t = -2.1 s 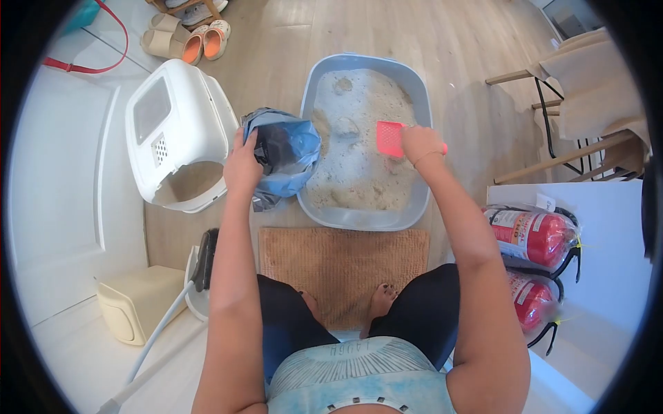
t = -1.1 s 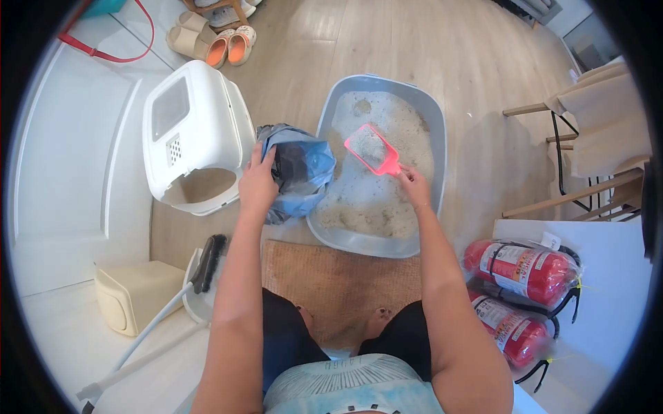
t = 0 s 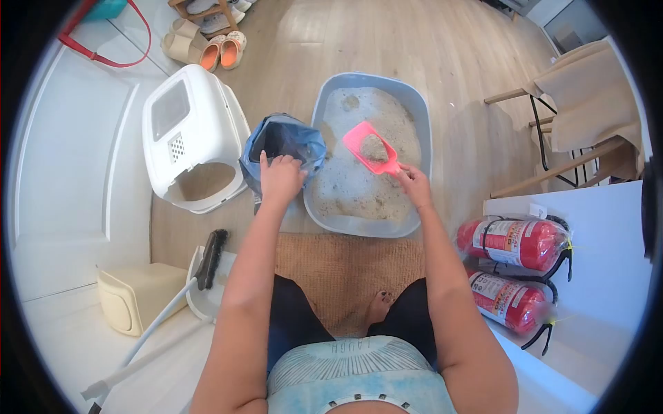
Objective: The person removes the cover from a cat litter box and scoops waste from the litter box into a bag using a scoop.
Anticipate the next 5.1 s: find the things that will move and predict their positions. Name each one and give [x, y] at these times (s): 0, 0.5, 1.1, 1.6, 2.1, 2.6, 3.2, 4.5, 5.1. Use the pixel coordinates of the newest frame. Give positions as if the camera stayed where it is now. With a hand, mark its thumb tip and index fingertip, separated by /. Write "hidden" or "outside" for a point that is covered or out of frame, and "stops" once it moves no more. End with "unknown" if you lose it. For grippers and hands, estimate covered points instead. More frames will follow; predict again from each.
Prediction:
pink litter scoop: [374, 151] [380, 168] [361, 163] [396, 170] [374, 177] [369, 164] [379, 164] [381, 160] [385, 160]
left hand: [300, 177]/[299, 168] [282, 176]/[281, 155] [276, 187]/[256, 153] [281, 183]/[259, 148] [278, 183]/[258, 148] [283, 184]/[263, 147] [285, 179]/[267, 142] stops
right hand: [396, 171]/[397, 166] [399, 187]/[401, 182] [388, 172]/[391, 165] [414, 173]/[416, 173] [379, 185]/[382, 182] [382, 182]/[385, 178] [390, 186]/[395, 182] [400, 180]/[403, 176] [401, 182]/[404, 178]

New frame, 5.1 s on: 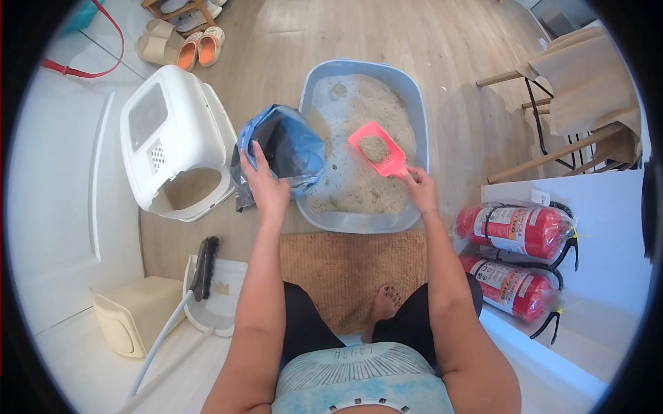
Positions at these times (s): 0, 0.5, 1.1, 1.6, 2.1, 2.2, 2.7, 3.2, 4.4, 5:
pink litter scoop: [381, 152] [334, 147] [408, 188] [382, 197] [392, 192] [395, 187] [377, 161] [376, 153] [372, 145] [374, 142]
right hand: [399, 175]/[402, 170] [368, 155]/[372, 148] [425, 187]/[426, 184] [392, 200]/[392, 193] [402, 196]/[402, 190] [405, 194]/[405, 188] [392, 173]/[393, 169] [398, 171]/[397, 167] [394, 169]/[395, 163] [396, 166]/[398, 160]

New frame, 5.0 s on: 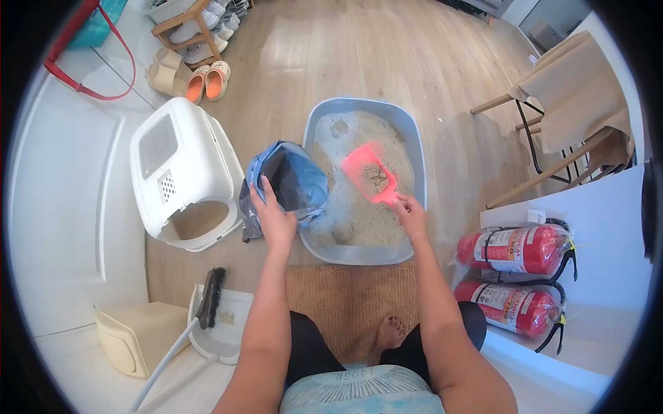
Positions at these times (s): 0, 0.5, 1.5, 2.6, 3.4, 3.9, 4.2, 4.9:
pink litter scoop: [374, 177] [378, 187] [369, 190] [374, 212] [377, 192] [378, 194] [338, 188] [406, 232]
right hand: [395, 199]/[397, 194] [400, 205]/[401, 201] [391, 200]/[393, 193] [393, 222]/[393, 218] [398, 211]/[398, 208] [403, 208]/[403, 207] [364, 190]/[368, 189] [415, 248]/[418, 245]

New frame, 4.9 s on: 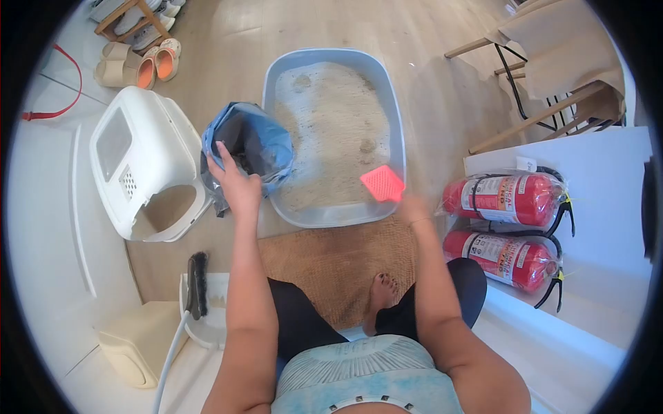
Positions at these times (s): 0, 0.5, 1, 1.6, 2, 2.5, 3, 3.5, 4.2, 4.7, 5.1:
pink litter scoop: [385, 186] [373, 169] [366, 172] [356, 149] [352, 150] [333, 160] [345, 151] [336, 150] [342, 145] [277, 150] [372, 153]
right hand: [397, 203]/[400, 199] [377, 177]/[381, 171] [378, 197]/[383, 193] [370, 177]/[374, 170] [366, 176]/[371, 170] [358, 179]/[362, 173] [365, 173]/[370, 169] [361, 173]/[366, 165] [366, 164]/[370, 157] [317, 171]/[310, 156] [393, 168]/[394, 166]

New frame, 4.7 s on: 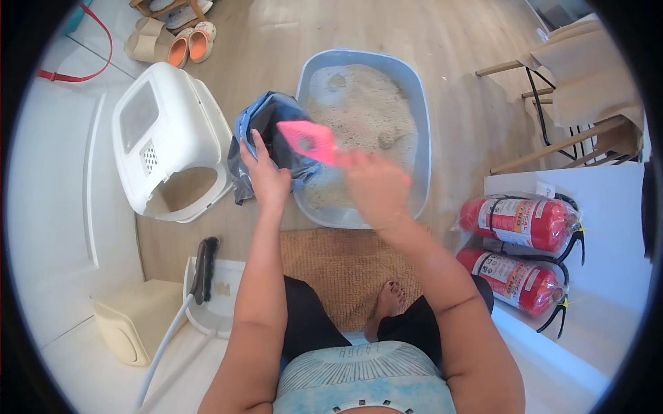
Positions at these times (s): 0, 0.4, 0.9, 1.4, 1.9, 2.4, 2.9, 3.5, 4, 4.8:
pink litter scoop: [314, 144] [402, 160] [399, 148] [384, 152] [373, 145] [370, 143] [367, 144] [371, 146] [305, 141] [401, 142]
right hand: [351, 171]/[346, 154] [421, 177]/[422, 175] [406, 157]/[408, 157] [399, 180]/[399, 172] [393, 172]/[392, 164] [394, 169]/[393, 162] [390, 171]/[389, 163] [398, 170]/[396, 163] [344, 169]/[336, 158] [415, 163]/[415, 159]

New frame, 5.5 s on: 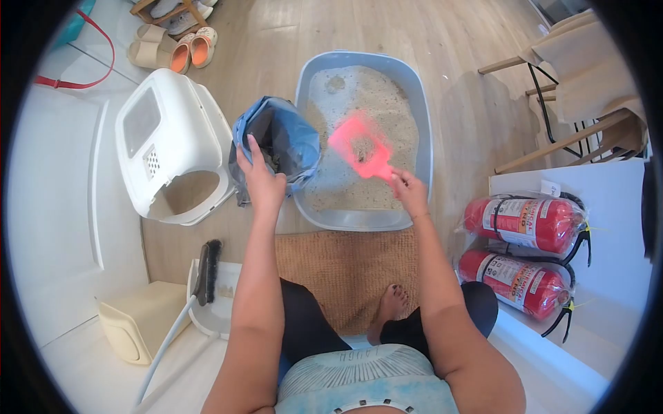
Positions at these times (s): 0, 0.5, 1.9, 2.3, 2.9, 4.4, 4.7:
pink litter scoop: [364, 148] [343, 176] [335, 159] [361, 148] [364, 152] [409, 159] [404, 184]
right hand: [395, 173]/[393, 166] [363, 174]/[359, 168] [362, 154]/[357, 151] [393, 157]/[388, 152] [403, 153]/[399, 149] [428, 153]/[429, 154] [413, 185]/[417, 184]

